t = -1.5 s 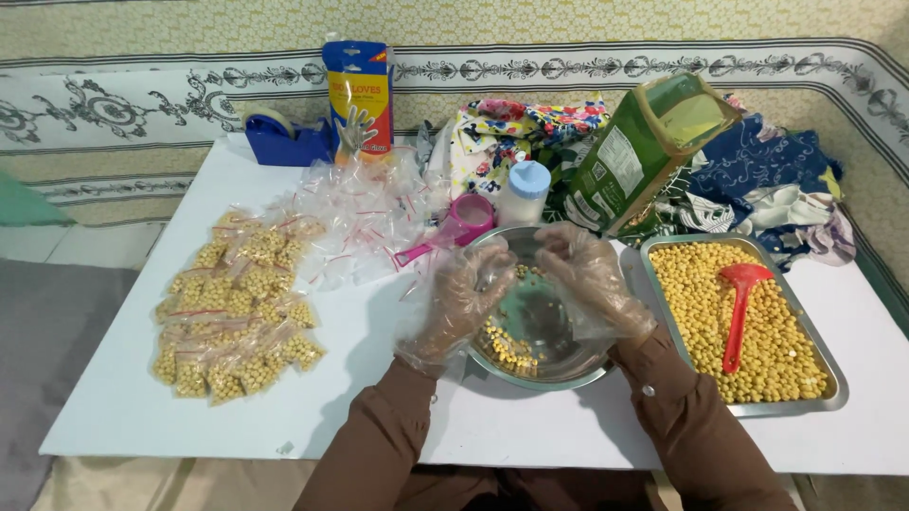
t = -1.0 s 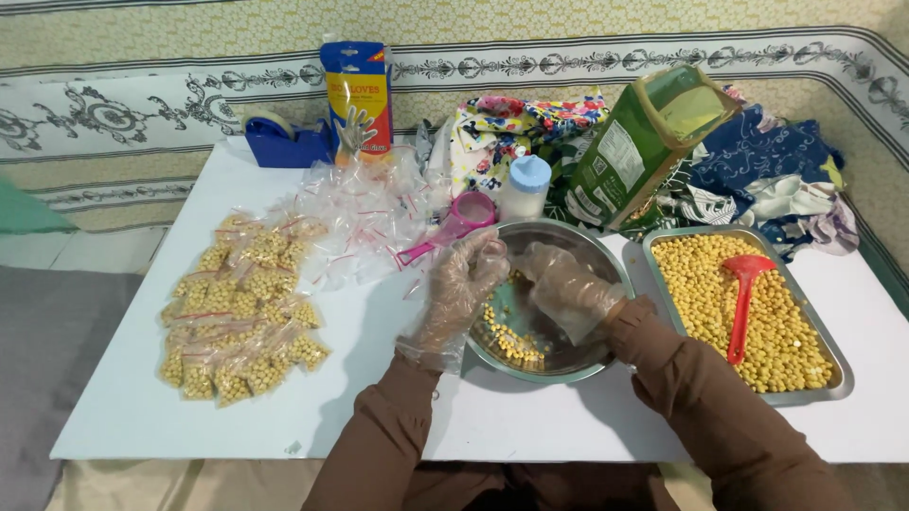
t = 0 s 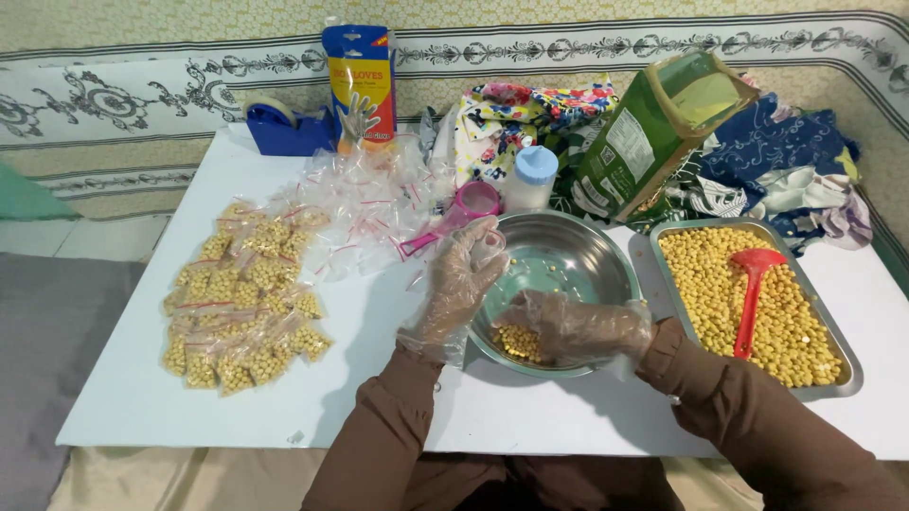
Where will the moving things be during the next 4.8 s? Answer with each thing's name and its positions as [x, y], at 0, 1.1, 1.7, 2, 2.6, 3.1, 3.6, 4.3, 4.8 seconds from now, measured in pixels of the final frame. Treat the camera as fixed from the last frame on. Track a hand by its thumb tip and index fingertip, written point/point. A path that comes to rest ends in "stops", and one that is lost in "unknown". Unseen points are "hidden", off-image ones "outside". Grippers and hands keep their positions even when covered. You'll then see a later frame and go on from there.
handful of yellow soybeans: [518, 339] [535, 240] [522, 244] [514, 248] [519, 333] [519, 333] [519, 333] [509, 334] [525, 322]
left hand: [508, 259]/[497, 219] [523, 270]/[514, 239] [518, 263]/[508, 235] [516, 265]/[507, 237] [518, 268]/[512, 235] [509, 261]/[502, 233] [507, 259]/[498, 232] [513, 258]/[498, 228] [521, 264]/[512, 236]
right hand: [539, 353]/[501, 308] [525, 251]/[510, 241] [505, 249]/[492, 238] [502, 246]/[484, 241] [521, 237]/[506, 230] [572, 287]/[563, 274] [577, 310]/[581, 303] [501, 356]/[492, 324] [513, 338]/[530, 327]

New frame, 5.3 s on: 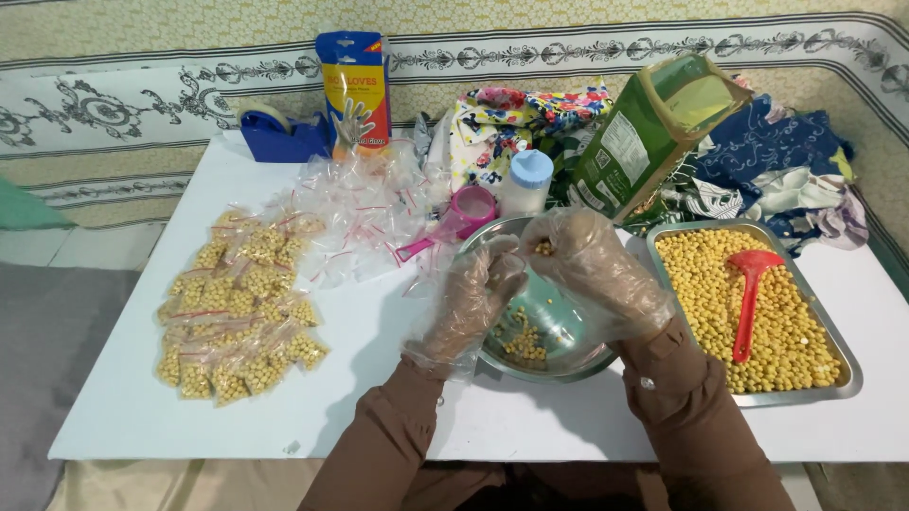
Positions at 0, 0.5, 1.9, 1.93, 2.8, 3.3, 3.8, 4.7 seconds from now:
small clear zip bag: [506, 265] [502, 268] [488, 258] [488, 258] [492, 262] [495, 265] [501, 268] [503, 270]
handful of yellow soybeans: [544, 248] [525, 248] [518, 346] [519, 346] [515, 344] [530, 336] [549, 246] [528, 246]
left hand: [528, 273]/[517, 241] [537, 271]/[527, 240] [501, 251]/[490, 226] [501, 251]/[491, 226] [514, 264]/[498, 225] [519, 259]/[513, 237] [526, 274]/[521, 245] [522, 268]/[513, 240]
right hand: [531, 267]/[525, 256] [516, 261]/[505, 242] [537, 342]/[534, 341] [542, 340]/[538, 338] [520, 360]/[511, 340] [531, 344]/[538, 334] [532, 263]/[528, 250] [518, 254]/[505, 241]

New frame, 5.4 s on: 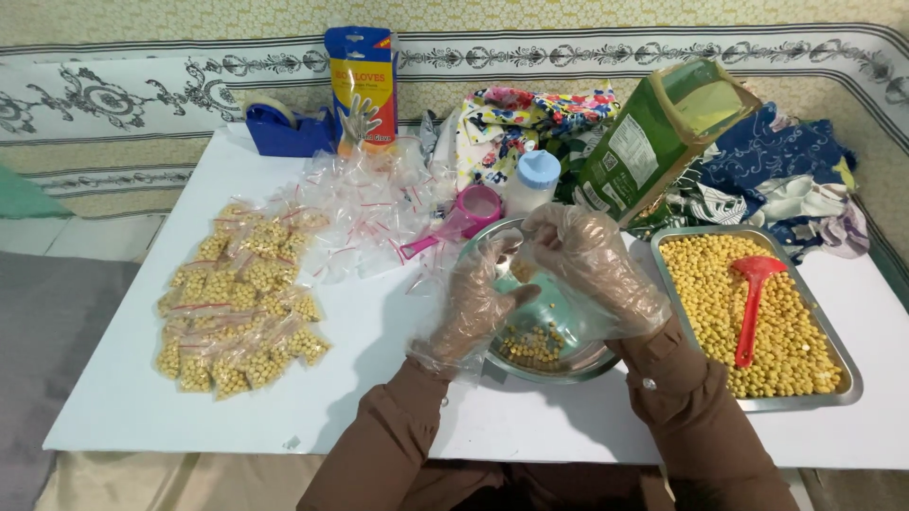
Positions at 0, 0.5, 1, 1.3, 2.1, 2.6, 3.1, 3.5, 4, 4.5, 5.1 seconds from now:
small clear zip bag: [517, 265] [504, 265] [515, 278] [517, 281] [534, 292] [527, 281] [499, 258] [497, 256] [502, 257] [502, 265] [506, 276]
handful of yellow soybeans: [533, 346] [533, 346] [533, 346] [533, 346] [533, 346] [533, 346] [522, 346] [513, 341] [513, 344] [554, 276] [545, 251]
left hand: [543, 283]/[519, 228] [534, 265]/[520, 246] [539, 278]/[523, 250] [525, 268]/[507, 226] [547, 304]/[542, 274] [540, 284]/[529, 260] [520, 258]/[507, 236] [518, 252]/[510, 236] [524, 256]/[512, 230] [529, 263]/[521, 239] [533, 267]/[523, 248]
right hand: [529, 254]/[521, 229] [533, 250]/[531, 229] [507, 312]/[508, 307] [517, 279]/[517, 276] [520, 274]/[516, 271] [527, 276]/[523, 272] [540, 351]/[528, 337] [530, 364]/[505, 331] [507, 357]/[509, 341] [549, 297]/[537, 282] [531, 269]/[520, 250]

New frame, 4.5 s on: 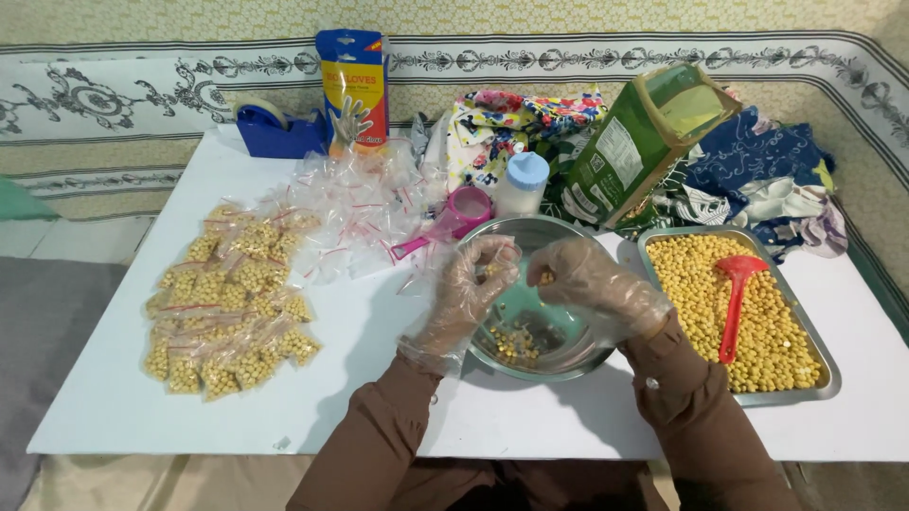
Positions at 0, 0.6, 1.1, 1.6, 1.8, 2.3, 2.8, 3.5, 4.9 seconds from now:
handful of yellow soybeans: [545, 277] [536, 252] [523, 255] [519, 255] [516, 347] [516, 347] [506, 345] [506, 344] [530, 263]
left hand: [521, 264]/[513, 240] [525, 268]/[515, 250] [531, 271]/[519, 251] [533, 269]/[521, 250] [525, 263]/[517, 247] [509, 261]/[500, 242] [507, 260]/[495, 240] [513, 259]/[502, 238] [531, 280]/[522, 258]
right hand: [540, 298]/[529, 283] [523, 270]/[511, 251] [519, 264]/[510, 248] [521, 254]/[507, 247] [526, 252]/[517, 240] [533, 316]/[536, 313] [493, 342]/[502, 342] [496, 356]/[511, 356] [526, 263]/[514, 258]

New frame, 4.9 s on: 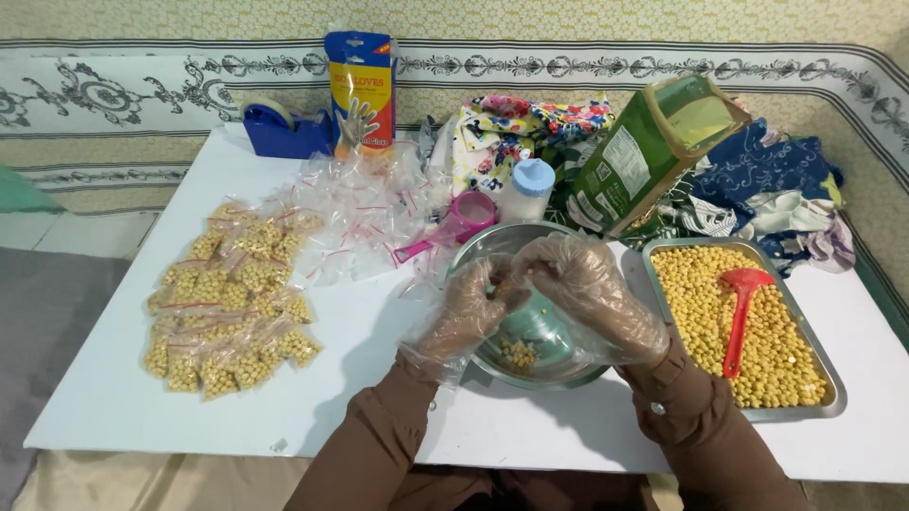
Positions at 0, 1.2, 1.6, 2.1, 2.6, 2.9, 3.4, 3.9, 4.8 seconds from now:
handful of yellow soybeans: [531, 270] [518, 358] [518, 358] [518, 358] [518, 358] [518, 358] [509, 354] [528, 327] [545, 273]
left hand: [531, 287]/[523, 264] [520, 269]/[509, 242] [520, 270]/[510, 244] [521, 271]/[511, 244] [522, 271]/[512, 247] [521, 271]/[511, 245] [523, 274]/[513, 247] [527, 272]/[517, 250] [542, 299]/[536, 269]
right hand: [527, 269]/[515, 264] [532, 292]/[535, 300] [530, 304]/[532, 306] [511, 312]/[523, 316] [530, 349]/[534, 341] [532, 376]/[530, 358] [501, 368]/[507, 354] [529, 341]/[539, 337] [527, 282]/[529, 273]

